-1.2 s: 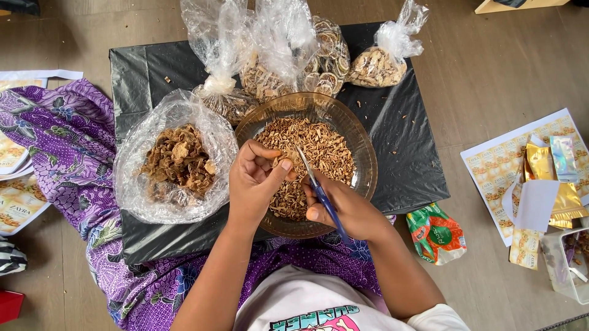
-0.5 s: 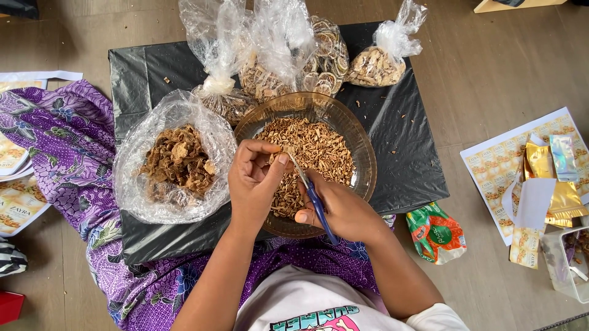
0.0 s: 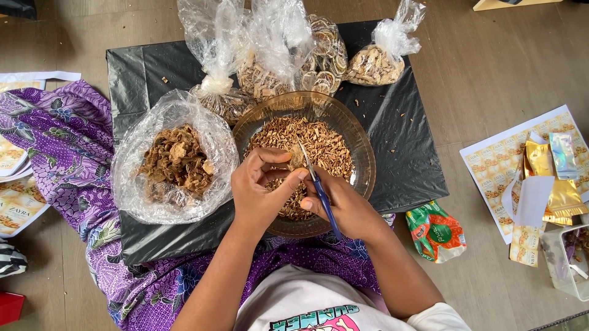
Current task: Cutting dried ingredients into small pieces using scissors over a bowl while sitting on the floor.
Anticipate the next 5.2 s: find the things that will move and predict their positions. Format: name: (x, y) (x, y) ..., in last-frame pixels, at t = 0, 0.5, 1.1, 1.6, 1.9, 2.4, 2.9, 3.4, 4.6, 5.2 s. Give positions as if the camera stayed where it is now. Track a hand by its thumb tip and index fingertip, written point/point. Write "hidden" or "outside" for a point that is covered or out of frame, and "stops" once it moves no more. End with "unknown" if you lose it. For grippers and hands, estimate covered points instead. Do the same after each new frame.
brown dried ingredient slice: (296, 156) (294, 154) (292, 154) (288, 155) (272, 145) (287, 158) (279, 156) (290, 157) (279, 155) (278, 153)
left hand: (305, 172)/(288, 160) (305, 169)/(286, 158) (303, 167)/(285, 158) (293, 161)/(281, 131) (273, 152)/(265, 144) (294, 162)/(278, 161) (285, 158)/(273, 159) (287, 160)/(281, 164) (279, 155)/(271, 155) (278, 154)/(276, 154)
right hand: (300, 198)/(303, 186) (303, 204)/(303, 187) (304, 197)/(300, 181) (296, 208)/(299, 185) (297, 207)/(301, 184) (293, 208)/(306, 171) (302, 197)/(302, 190) (297, 199)/(303, 178) stops

